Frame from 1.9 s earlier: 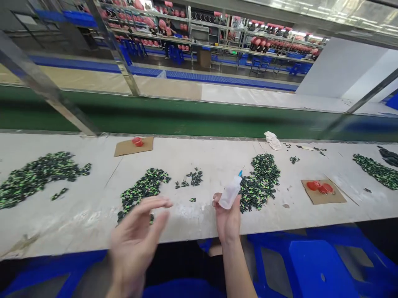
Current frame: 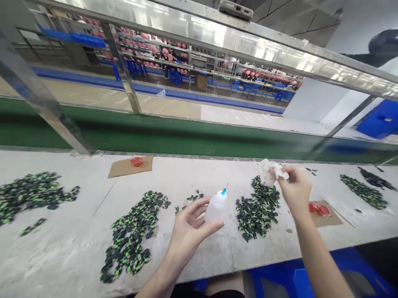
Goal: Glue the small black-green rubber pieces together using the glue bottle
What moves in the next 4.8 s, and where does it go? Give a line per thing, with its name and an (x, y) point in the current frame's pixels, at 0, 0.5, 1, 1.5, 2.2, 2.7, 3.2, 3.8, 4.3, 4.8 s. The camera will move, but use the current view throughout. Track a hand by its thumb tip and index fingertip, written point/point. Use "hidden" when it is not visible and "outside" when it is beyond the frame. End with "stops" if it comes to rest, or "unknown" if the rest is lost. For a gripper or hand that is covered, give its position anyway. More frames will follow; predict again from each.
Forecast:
translucent glue bottle with blue tip: (216, 208) (227, 217) (223, 207) (224, 211) (232, 218) (230, 213) (220, 212) (214, 218) (208, 225) (205, 221)
crumpled white tissue: (271, 172) (244, 232) (238, 230) (253, 222) (246, 224) (240, 234) (258, 221) (222, 215) (250, 216) (226, 204)
left hand: (222, 220)/(215, 201) (233, 232)/(232, 215) (223, 215)/(220, 200) (219, 217)/(226, 217) (227, 232)/(229, 212) (212, 217)/(221, 210) (222, 225)/(218, 210) (220, 229)/(216, 219) (199, 222)/(220, 227) (200, 234)/(211, 227)
right hand: (271, 170)/(275, 173) (244, 214)/(236, 211) (246, 224)/(235, 215) (255, 223)/(253, 207) (245, 221)/(248, 208) (242, 227)/(244, 208) (257, 230)/(265, 217) (230, 231)/(215, 221) (261, 229)/(256, 213) (238, 207)/(224, 199)

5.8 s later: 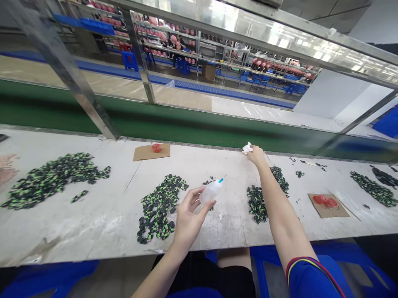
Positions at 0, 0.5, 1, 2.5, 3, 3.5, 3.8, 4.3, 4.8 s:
translucent glue bottle with blue tip: (210, 192) (207, 191) (210, 196) (247, 213) (251, 210) (245, 207) (243, 216) (233, 224) (233, 223)
crumpled white tissue: (248, 149) (248, 151) (253, 157) stops
left hand: (214, 199)/(206, 191) (209, 197)/(210, 192) (202, 195)/(219, 198) (186, 191)/(188, 192) (181, 183)/(188, 187) (207, 221)/(208, 224) (205, 222)/(210, 219) (207, 221)/(209, 216) (207, 220)/(209, 215)
right hand: (251, 152)/(250, 147) (252, 159)/(251, 157) (262, 162)/(259, 159) (252, 210)/(245, 212) (251, 204)/(245, 207) (248, 204)/(242, 205) (249, 213)/(244, 220) (233, 223)/(233, 230) (232, 221)/(235, 235)

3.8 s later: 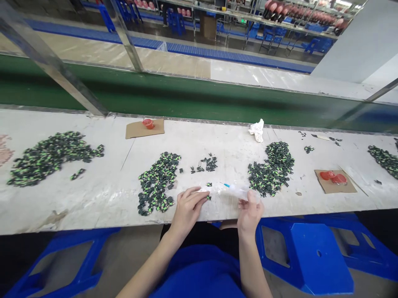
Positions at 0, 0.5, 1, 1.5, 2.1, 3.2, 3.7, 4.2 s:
translucent glue bottle with blue tip: (241, 193) (231, 200) (230, 199) (230, 200) (244, 191) (234, 172) stops
small black-green rubber piece: (209, 198) (209, 195) (209, 195) (209, 195) (208, 195) hidden hidden (218, 179)
right hand: (248, 190)/(243, 195) (231, 199)/(232, 204) (231, 196)/(233, 209) (231, 197)/(234, 209) (242, 191)/(244, 193) unknown

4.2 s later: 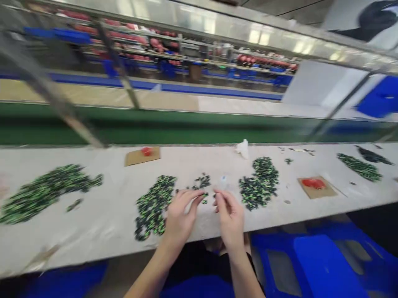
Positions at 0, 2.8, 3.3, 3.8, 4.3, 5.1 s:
small black-green rubber piece: (205, 195) hidden hidden (206, 220) (197, 221) hidden

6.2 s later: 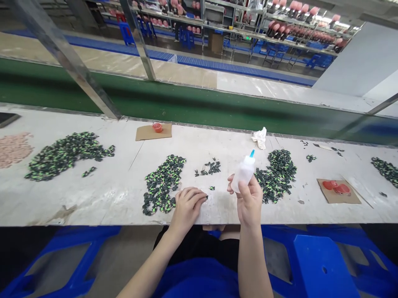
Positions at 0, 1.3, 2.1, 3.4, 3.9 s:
translucent glue bottle with blue tip: (244, 173) (231, 184) (228, 201) (228, 201) (233, 199)
right hand: (239, 178)/(235, 177) (230, 194)/(229, 182) (227, 201)/(228, 204) (229, 197)/(234, 211) (234, 196)/(235, 204)

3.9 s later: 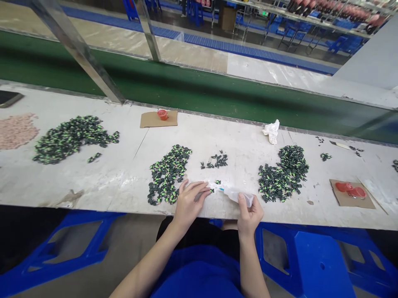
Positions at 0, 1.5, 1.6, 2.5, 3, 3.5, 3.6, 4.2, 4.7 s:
translucent glue bottle with blue tip: (240, 196) (244, 173) (244, 173) (244, 173) (244, 173) (244, 173) (244, 173) (244, 173) (245, 179)
small black-green rubber piece: (212, 190) hidden hidden (221, 189) (223, 197) (224, 199) (224, 199) hidden hidden
left hand: (208, 190)/(209, 187) (219, 189)/(223, 186) (218, 190)/(221, 186) (217, 189)/(219, 190) (219, 196)/(225, 196) (223, 201)/(224, 199) (224, 203)/(225, 201) (181, 176)/(183, 176) (206, 188)/(209, 190)
right hand: (241, 194)/(241, 201) (221, 191)/(218, 184) (222, 192)/(218, 187) (228, 196)/(225, 194) (224, 198)/(224, 196) (226, 204)/(224, 201) (227, 206)/(223, 205) (244, 180)/(256, 172) (239, 182)/(247, 180)

